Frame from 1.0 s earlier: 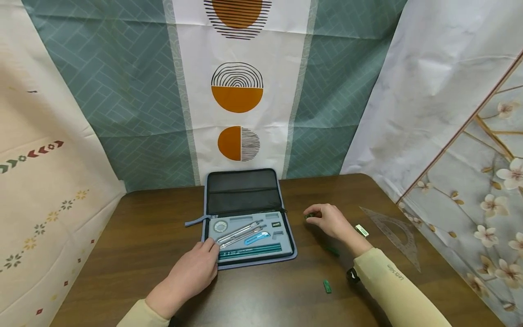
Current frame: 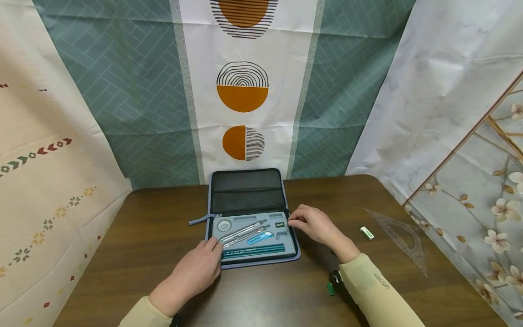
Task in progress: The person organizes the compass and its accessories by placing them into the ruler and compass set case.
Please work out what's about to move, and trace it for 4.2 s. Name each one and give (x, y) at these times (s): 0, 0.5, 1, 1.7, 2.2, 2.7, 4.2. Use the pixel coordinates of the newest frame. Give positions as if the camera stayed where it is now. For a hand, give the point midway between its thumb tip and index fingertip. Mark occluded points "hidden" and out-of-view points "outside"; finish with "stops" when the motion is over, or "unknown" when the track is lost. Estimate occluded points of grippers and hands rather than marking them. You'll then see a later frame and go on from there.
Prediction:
green L-shaped compass attachment: (288, 228) (280, 234) stops
right hand: (287, 224) (279, 231) (277, 234) (278, 234) (278, 235) (277, 235) (304, 222)

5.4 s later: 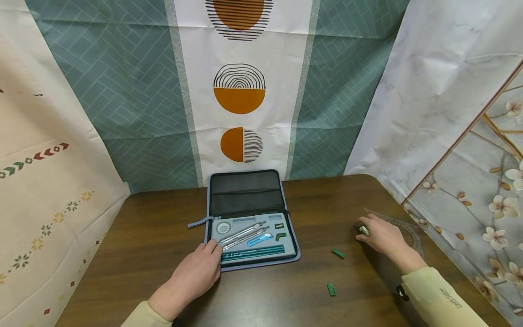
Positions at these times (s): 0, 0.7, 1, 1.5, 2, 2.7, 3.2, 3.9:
white and green eraser: (364, 231) (365, 231) (365, 231) (365, 231) (360, 231) (339, 225) (323, 223) (300, 222)
right hand: (354, 233) (359, 234) (360, 234) (361, 234) (358, 232) (338, 228) (322, 226) (300, 224)

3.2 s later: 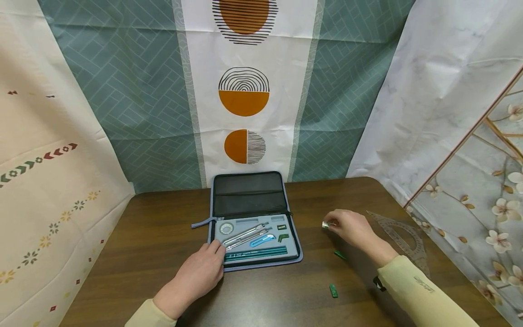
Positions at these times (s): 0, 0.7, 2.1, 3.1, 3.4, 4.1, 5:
white and green eraser: (326, 224) (303, 223) (276, 218) stops
right hand: (325, 227) (302, 225) (275, 219) stops

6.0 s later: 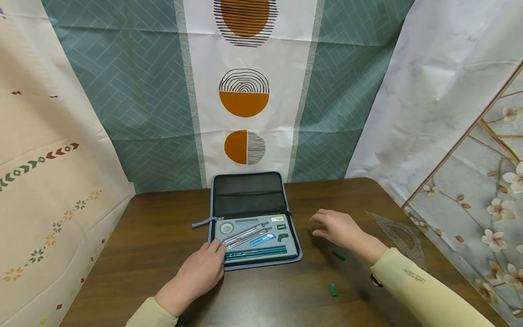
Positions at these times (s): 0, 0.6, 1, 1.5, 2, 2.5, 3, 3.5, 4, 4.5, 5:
small green lead case: (339, 255) (339, 255) (339, 255) (337, 253) (338, 253) (338, 254) (333, 247) (321, 232) (312, 227) (300, 223) (283, 218)
right hand: (310, 230) (325, 245) (330, 253) (333, 258) (336, 259) (336, 259) (330, 249) (319, 235) (310, 232) (296, 227) (282, 222)

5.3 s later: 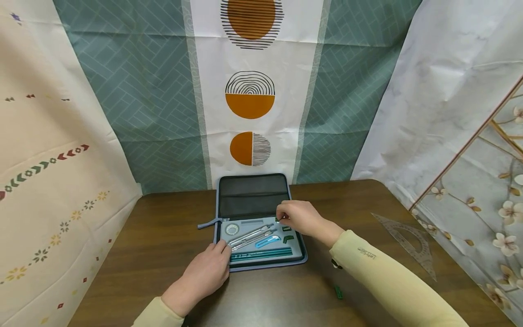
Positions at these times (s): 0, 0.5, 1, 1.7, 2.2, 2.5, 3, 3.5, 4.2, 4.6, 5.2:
small green lead case: (279, 219) (268, 219) (259, 220) stops
right hand: (279, 222) (266, 222) (257, 222) (254, 224) (254, 225) (254, 224) (255, 224) (256, 225) (279, 227) (290, 237) (311, 257)

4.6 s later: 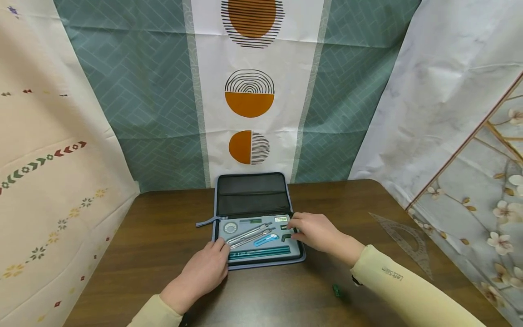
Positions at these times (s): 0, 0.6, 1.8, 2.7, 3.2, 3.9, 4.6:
small green lead case: (337, 291) (337, 291) hidden (333, 287) (331, 288) (316, 259) (292, 230)
right hand: (289, 235) (310, 256) (325, 290) (329, 293) (328, 293) (312, 265) (286, 235)

